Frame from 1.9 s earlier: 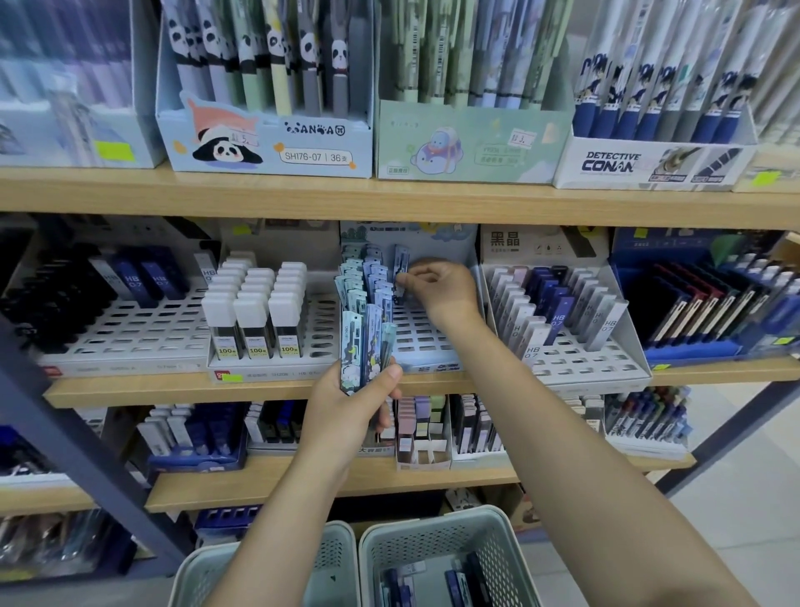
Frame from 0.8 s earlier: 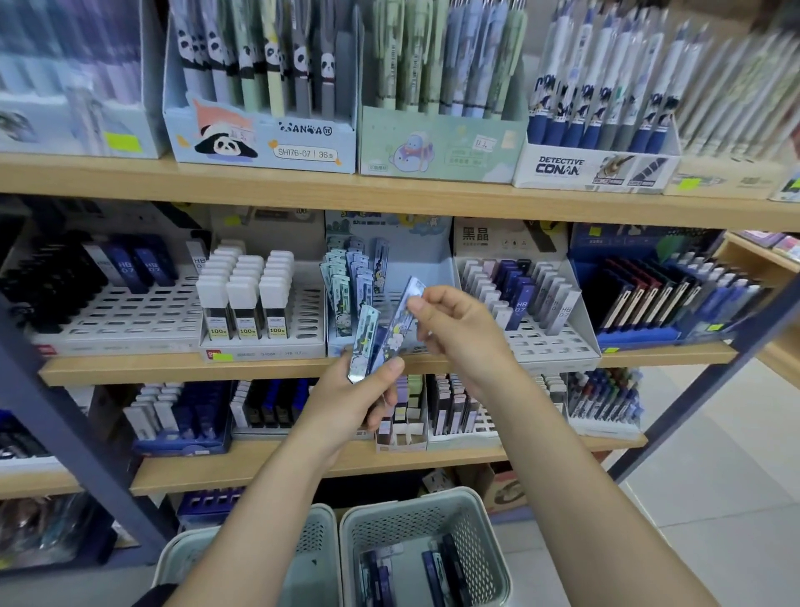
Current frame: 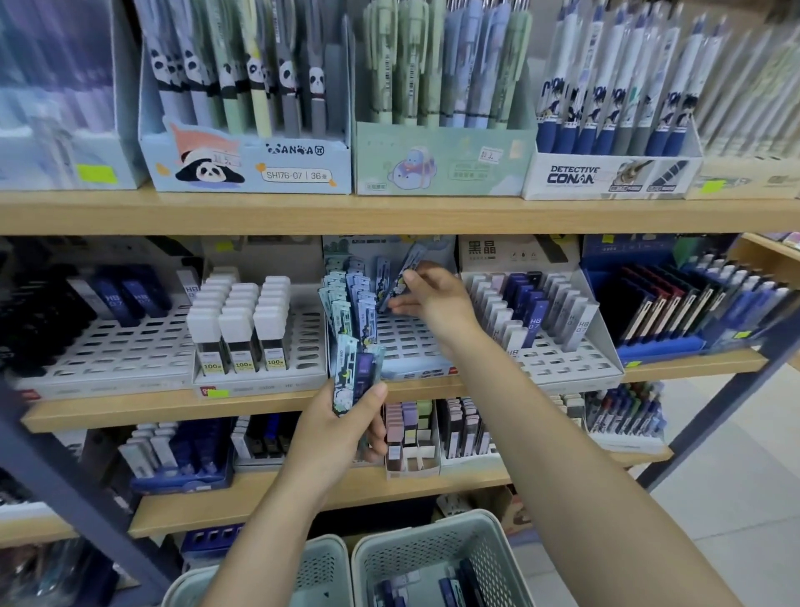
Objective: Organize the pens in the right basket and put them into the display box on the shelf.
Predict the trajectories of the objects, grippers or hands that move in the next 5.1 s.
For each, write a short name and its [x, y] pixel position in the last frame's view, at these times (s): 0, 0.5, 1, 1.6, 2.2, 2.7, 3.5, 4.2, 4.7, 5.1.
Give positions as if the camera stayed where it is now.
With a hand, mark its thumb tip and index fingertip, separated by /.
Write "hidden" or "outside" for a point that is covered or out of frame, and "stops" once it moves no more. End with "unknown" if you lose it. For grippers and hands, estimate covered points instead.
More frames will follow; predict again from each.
light blue cartoon lead case: [402, 275] [401, 278] [387, 287] stops
teal cartoon lead case: [376, 367] [386, 360] [387, 358] [380, 350] [411, 352] [423, 277] [405, 283] [401, 279] [400, 282] [399, 275]
teal cartoon lead case: [344, 373] [352, 368] [352, 367] [340, 359] [356, 368] [352, 366] [361, 366] [362, 368] [361, 370] [366, 365]
dark blue lead case: [362, 375] [370, 372] [372, 369] [361, 361] [379, 370] [372, 368] [381, 369] [380, 371] [380, 373] [386, 366]
left hand: [383, 384]/[377, 401] [390, 380]/[383, 402] [393, 378]/[384, 396] [386, 371]/[389, 385] [404, 383]/[398, 378] [395, 383]/[391, 385] [403, 382]/[399, 387] [403, 385]/[399, 388] [403, 386]/[399, 388] [403, 380]/[392, 401]
right hand: [405, 274]/[406, 276] [403, 279]/[399, 280] [385, 293]/[387, 304] [390, 329]/[390, 350] [396, 356]/[412, 365] [423, 269]/[422, 270] [409, 268]/[404, 276] [402, 277]/[402, 283] [406, 283]/[404, 289] [421, 300]/[410, 310]

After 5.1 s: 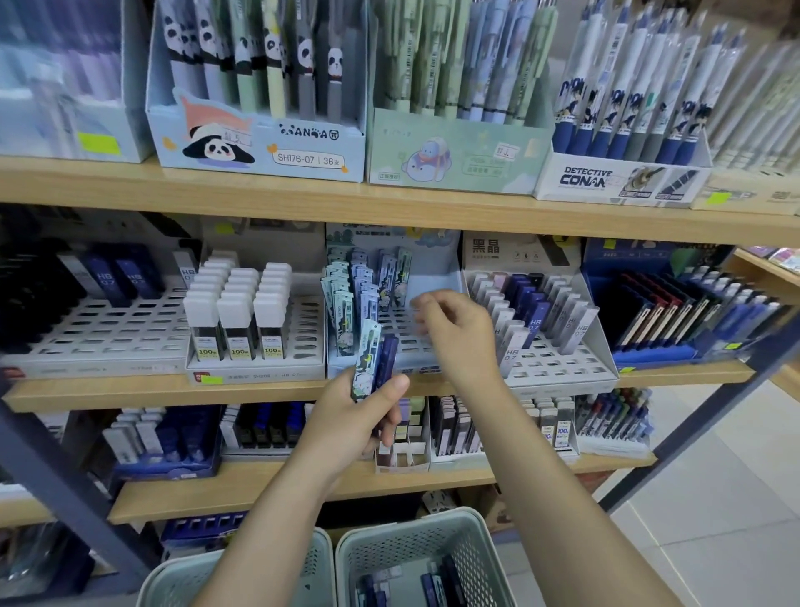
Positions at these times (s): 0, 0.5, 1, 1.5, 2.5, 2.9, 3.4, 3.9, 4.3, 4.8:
teal cartoon lead case: [366, 358] [428, 351] [438, 287] [408, 283] stops
dark blue lead case: [386, 360] [421, 398] [386, 369] [386, 364] [390, 365] [468, 370] [602, 387] [568, 331] [552, 331] [545, 329]
dark blue lead case: hidden [399, 383] [369, 371] [365, 367] [366, 368] [416, 389] [527, 388] [504, 370] [504, 368] [518, 367]
left hand: [403, 375]/[390, 395] [421, 378]/[425, 412] [387, 372]/[393, 387] [386, 364]/[392, 376] [389, 367]/[395, 377] [442, 389]/[445, 406] [557, 393]/[557, 412] [514, 380]/[515, 390] [511, 376]/[517, 376] [528, 372]/[538, 377]
right hand: [424, 295]/[413, 305] [432, 324]/[427, 343] [445, 280]/[444, 283] [408, 275]/[405, 280] [421, 289]/[416, 308] [475, 342]/[472, 369] [605, 375]/[590, 371] [568, 321]/[573, 320] [551, 324]/[562, 325] [568, 342]/[556, 351]

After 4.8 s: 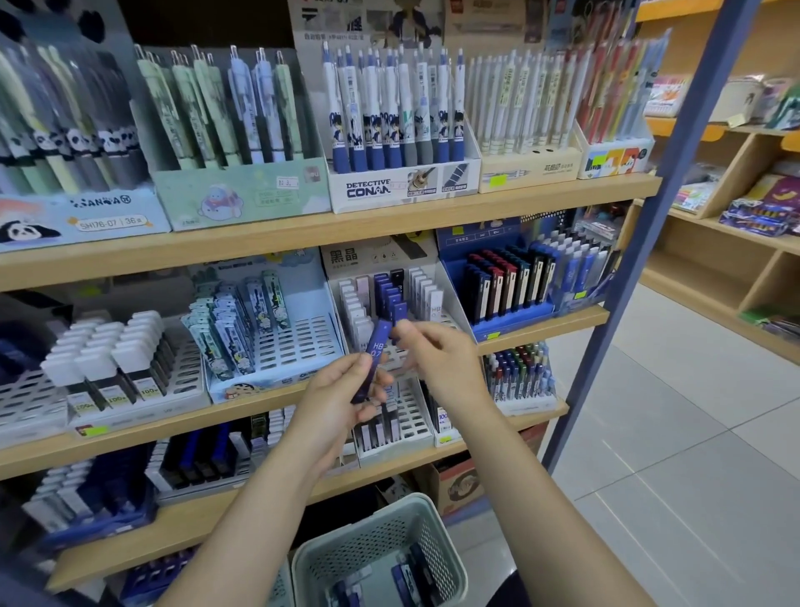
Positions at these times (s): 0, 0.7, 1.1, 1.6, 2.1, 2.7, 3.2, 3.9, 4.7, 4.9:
dark blue lead case: [372, 355] [414, 326] [411, 323] [404, 327] [398, 323] stops
bunch of pencil lead cases: [344, 594] [344, 594] [344, 594] [344, 594] [344, 594] [344, 594] outside outside outside [339, 590]
left hand: [369, 358]/[387, 360] [389, 360]/[369, 300] [386, 361]/[369, 300] [386, 363]/[369, 302] [346, 467]/[343, 453] outside/[287, 587] outside/[288, 587] outside/[287, 583] outside/[287, 583] outside/[289, 590]
right hand: [400, 325]/[392, 335] [425, 300]/[411, 313] [419, 301]/[409, 313] [403, 302]/[406, 308] [422, 418]/[417, 439] [333, 604]/[357, 606] outside outside outside [329, 598]/[327, 595]

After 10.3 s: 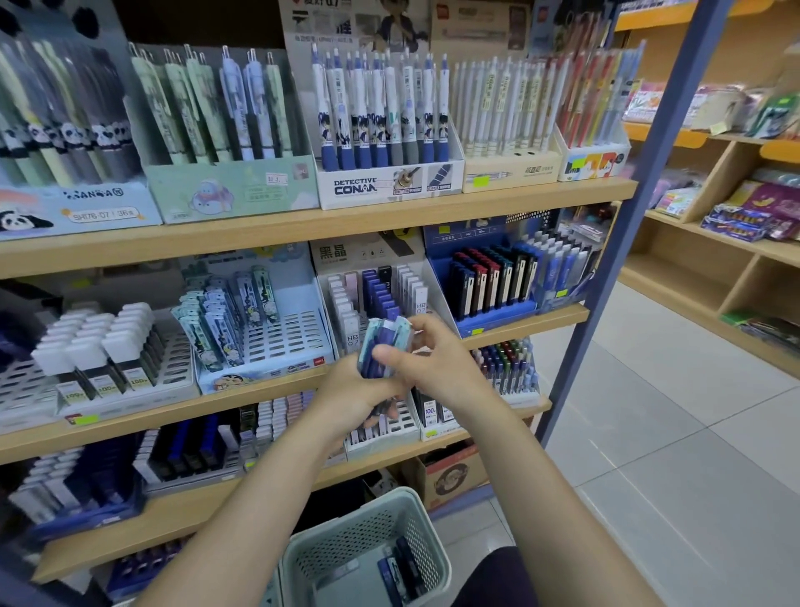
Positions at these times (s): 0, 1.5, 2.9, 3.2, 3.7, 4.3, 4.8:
bunch of pencil lead cases: [381, 349] outside outside outside outside outside outside
dark blue lead case: [381, 347] outside outside outside outside outside outside
teal cartoon lead case: [400, 340] outside outside outside outside outside outside
left hand: [409, 379]/[402, 371] outside outside outside outside outside outside
right hand: [376, 345]/[390, 335] outside outside outside outside outside outside

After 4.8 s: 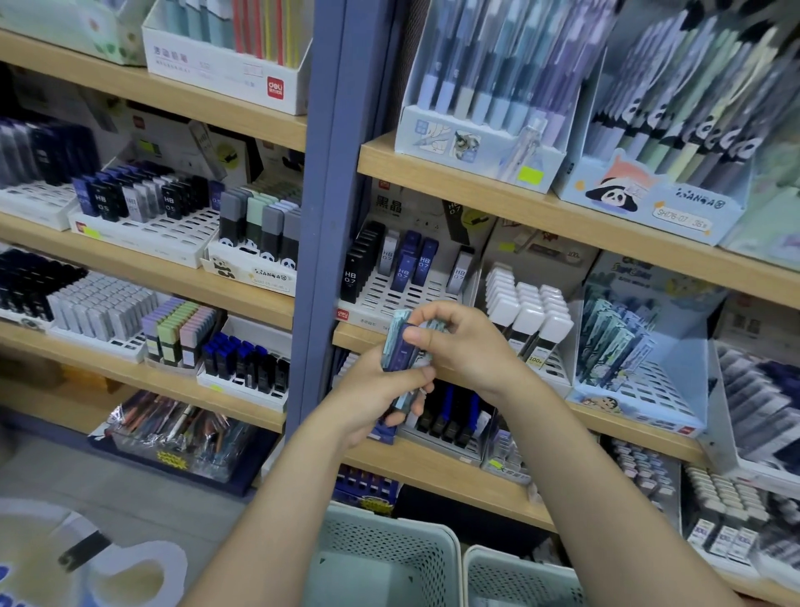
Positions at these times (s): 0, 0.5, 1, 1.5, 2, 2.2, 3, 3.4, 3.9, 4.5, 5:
bunch of pencil lead cases: [402, 347] [387, 346] [362, 335] [351, 326] [351, 325] [350, 324] [358, 326] [361, 319] [406, 335] [589, 389] [622, 340]
dark blue lead case: [402, 348] [409, 313] [420, 326] [415, 292] [408, 267] [403, 267] [401, 270] [402, 268] [400, 277] stops
teal cartoon lead case: [420, 357] [410, 343] [387, 332] [371, 322] [371, 320] [370, 319] [378, 319] [386, 313] [438, 356] [714, 400] [682, 341]
left hand: [432, 370]/[430, 363] [410, 361]/[409, 356] [396, 340]/[395, 343] [386, 327]/[382, 329] [385, 326]/[380, 333] [384, 323]/[380, 330] [390, 326]/[387, 327] [387, 311]/[393, 325] [440, 342]/[442, 359] [621, 405]/[602, 424] [646, 346]/[646, 332]
right hand: [401, 332]/[407, 331] [430, 279]/[421, 277] [425, 295]/[409, 290] [438, 265]/[419, 272] [422, 241]/[416, 246] [408, 242]/[407, 247] [414, 253]/[415, 246] [414, 256]/[419, 242] [441, 319]/[434, 343] [693, 402]/[704, 430] [688, 338]/[690, 336]

